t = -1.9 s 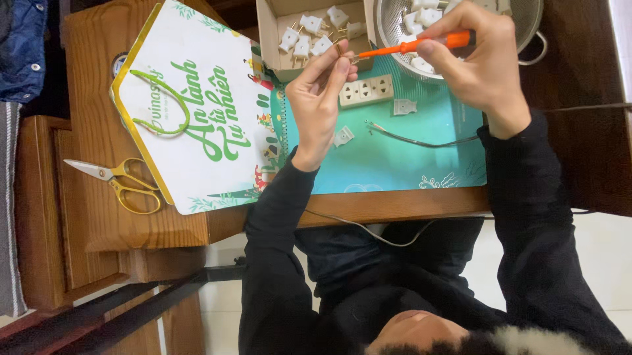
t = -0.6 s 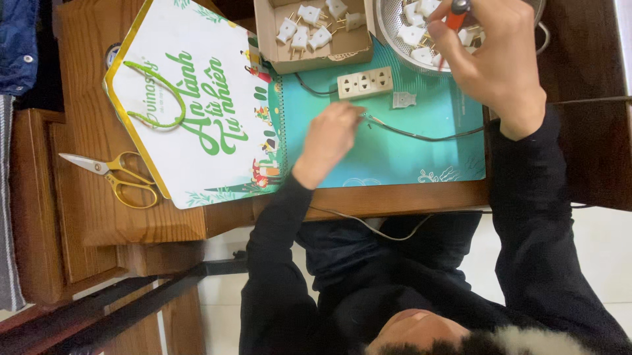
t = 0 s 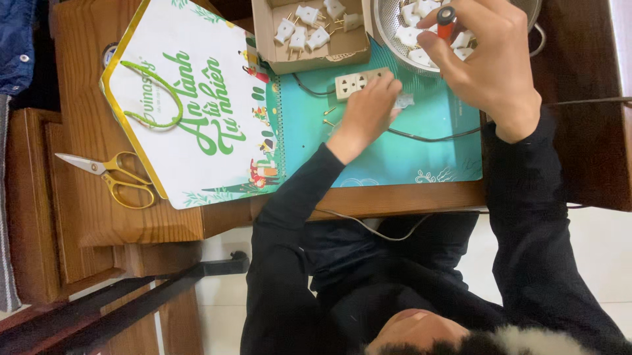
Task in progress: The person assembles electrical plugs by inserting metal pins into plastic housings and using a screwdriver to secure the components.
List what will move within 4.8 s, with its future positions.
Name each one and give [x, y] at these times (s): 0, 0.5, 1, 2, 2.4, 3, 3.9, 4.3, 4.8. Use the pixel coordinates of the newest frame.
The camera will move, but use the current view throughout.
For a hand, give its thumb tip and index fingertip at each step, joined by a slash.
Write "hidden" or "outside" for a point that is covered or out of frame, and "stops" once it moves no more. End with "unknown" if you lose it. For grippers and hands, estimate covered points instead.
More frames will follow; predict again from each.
orange screwdriver: [444, 28] [429, 36] [428, 40] [390, 62] [384, 65] [386, 61] [371, 73] [400, 85] hidden
white plug housing half: [403, 101] [351, 143] stops
brass plug pin: [330, 110] [330, 110] [329, 109] [329, 78] [332, 81] [331, 82] [327, 84] [342, 86] [341, 90]
left hand: [400, 112]/[393, 97] [358, 152]/[350, 137] [329, 117]/[324, 111] [329, 87]/[327, 65] [333, 90]/[332, 68] [335, 92]/[332, 70] [326, 90]/[324, 77] [345, 96]/[343, 80] [346, 97]/[343, 86]
right hand: [429, 32]/[427, 31] [417, 41]/[419, 41] [410, 46]/[420, 46] [382, 64]/[397, 59] [376, 68]/[392, 60] [377, 64]/[391, 59] [364, 83]/[379, 72] [404, 82]/[417, 83] [436, 103]/[425, 98]

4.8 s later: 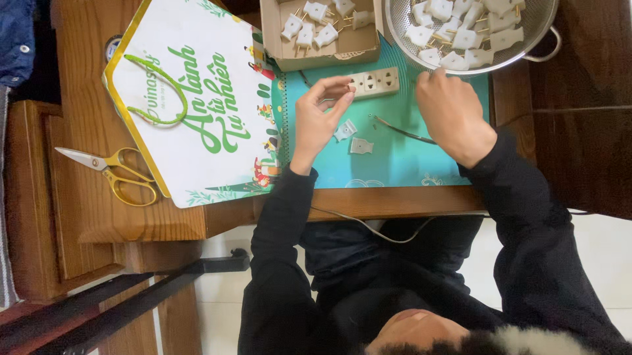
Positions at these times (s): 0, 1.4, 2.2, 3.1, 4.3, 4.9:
white plug housing half: [361, 146] [361, 146] [367, 58] [364, 85] [371, 93] [372, 96]
brass plug pin: [350, 88] [398, 53] [381, 40] hidden hidden hidden
left hand: [354, 95]/[352, 84] [332, 116]/[346, 95] [376, 70]/[377, 57] [365, 93]/[365, 80] [372, 102]/[375, 87] [373, 103]/[376, 89]
right hand: [446, 104]/[435, 98] [402, 55]/[397, 51] [389, 56]/[390, 54] [382, 93]/[379, 93] [379, 96]/[383, 95] [378, 97]/[383, 97]

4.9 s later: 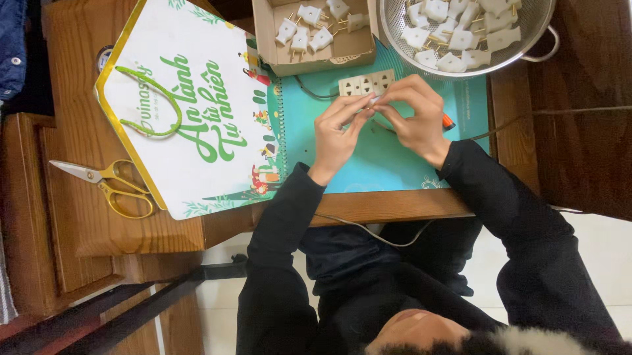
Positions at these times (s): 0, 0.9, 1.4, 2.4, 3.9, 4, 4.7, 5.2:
white plug housing half: [369, 103] [369, 104] [367, 108] [297, 70] [359, 106] [359, 107] [367, 107] [366, 108]
brass plug pin: hidden [367, 98] [358, 99] [290, 78] hidden hidden hidden hidden
left hand: [370, 109]/[373, 95] [368, 106]/[372, 98] [365, 103]/[367, 97] [285, 81]/[290, 74] [359, 105]/[359, 96] [357, 104]/[359, 96] [369, 114]/[367, 101] [368, 113]/[361, 93]
right hand: [375, 103]/[380, 103] [372, 108]/[375, 101] [373, 106]/[372, 98] [323, 131]/[329, 124] [373, 106]/[367, 110] [372, 106]/[367, 107] [380, 96]/[378, 93] [375, 101]/[374, 95]

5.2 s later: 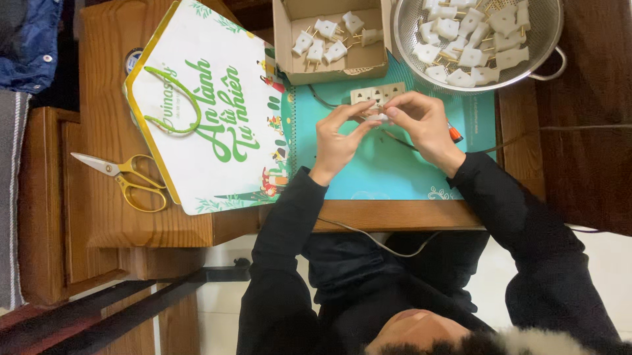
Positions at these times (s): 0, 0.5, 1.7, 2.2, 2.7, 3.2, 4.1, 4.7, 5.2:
white plug housing half: [377, 117] [378, 123] [373, 122] [373, 122] [371, 124] [369, 126] [365, 115] [368, 130] [371, 129]
brass plug pin: [375, 110] [374, 119] [370, 117] [369, 115] [369, 118] hidden hidden hidden [365, 124]
left hand: [380, 122]/[374, 103] [380, 130]/[379, 114] [378, 125]/[377, 113] [377, 124]/[374, 113] [378, 127]/[377, 117] [370, 126]/[372, 117] [366, 126]/[364, 118] [375, 136]/[372, 125] [376, 136]/[368, 123]
right hand: [386, 112]/[386, 106] [381, 121]/[380, 117] [380, 122]/[377, 118] [377, 125]/[378, 117] [378, 125]/[381, 120] [377, 122]/[379, 114] [380, 124]/[376, 110] [377, 129]/[378, 126] [376, 129]/[378, 123]

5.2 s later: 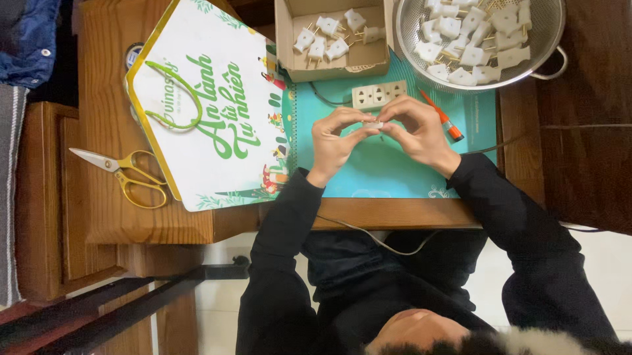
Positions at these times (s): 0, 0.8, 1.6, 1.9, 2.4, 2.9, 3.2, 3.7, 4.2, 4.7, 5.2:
white plug housing half: [373, 126] [375, 130] [357, 109] [359, 115] [381, 136] [375, 133] [374, 126] [373, 123] [376, 121] [375, 117] [375, 111]
white plug housing half: hidden hidden [350, 143] [383, 124] [388, 121] [383, 118] [378, 117] [378, 114] [380, 114] [379, 113] [377, 109]
left hand: [379, 133]/[371, 120] [379, 134]/[377, 123] [352, 114]/[349, 103] [354, 119]/[352, 106] [380, 143]/[381, 129] [381, 139]/[381, 124] [380, 133]/[379, 118] [379, 129]/[376, 114] [376, 126]/[373, 111] [375, 121]/[360, 96] [376, 121]/[368, 107]
right hand: [378, 126]/[381, 120] [380, 129]/[381, 125] [356, 148]/[354, 137] [382, 134]/[373, 122] [389, 136]/[387, 109] [382, 133]/[383, 109] [380, 129]/[380, 115] [381, 121]/[378, 112] [382, 121]/[379, 114] [378, 121]/[380, 110] [381, 120]/[380, 106]

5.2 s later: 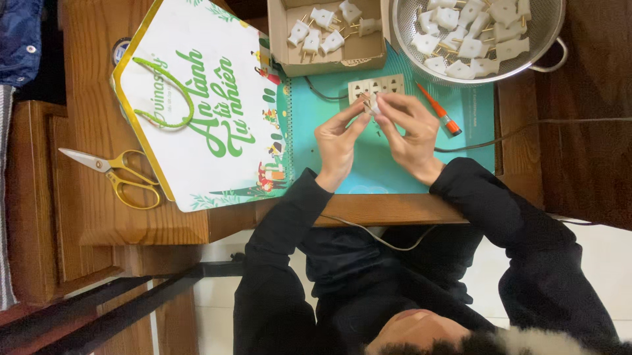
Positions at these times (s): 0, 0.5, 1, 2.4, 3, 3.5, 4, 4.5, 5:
white plug housing half: [371, 106] [367, 111] [365, 109] [347, 98] [361, 106] [371, 109] [370, 112] [370, 110] [363, 112]
white plug housing half: [374, 105] [370, 110] [368, 107] [349, 96] [361, 104] [371, 106] [370, 109] [370, 108] [364, 110]
left hand: [373, 116]/[364, 102] [371, 124]/[364, 112] [371, 119]/[365, 105] [345, 97]/[339, 82] [365, 107]/[354, 90] [374, 114]/[365, 95] [376, 116]/[368, 96] [374, 114]/[368, 94] [367, 108]/[360, 92]
right hand: [378, 116]/[377, 101] [375, 125]/[374, 112] [370, 121]/[374, 107] [378, 127]/[382, 121] [376, 115]/[377, 113] [377, 111]/[379, 110] [376, 114]/[381, 110] [381, 110]/[383, 102] [388, 103]/[388, 93]

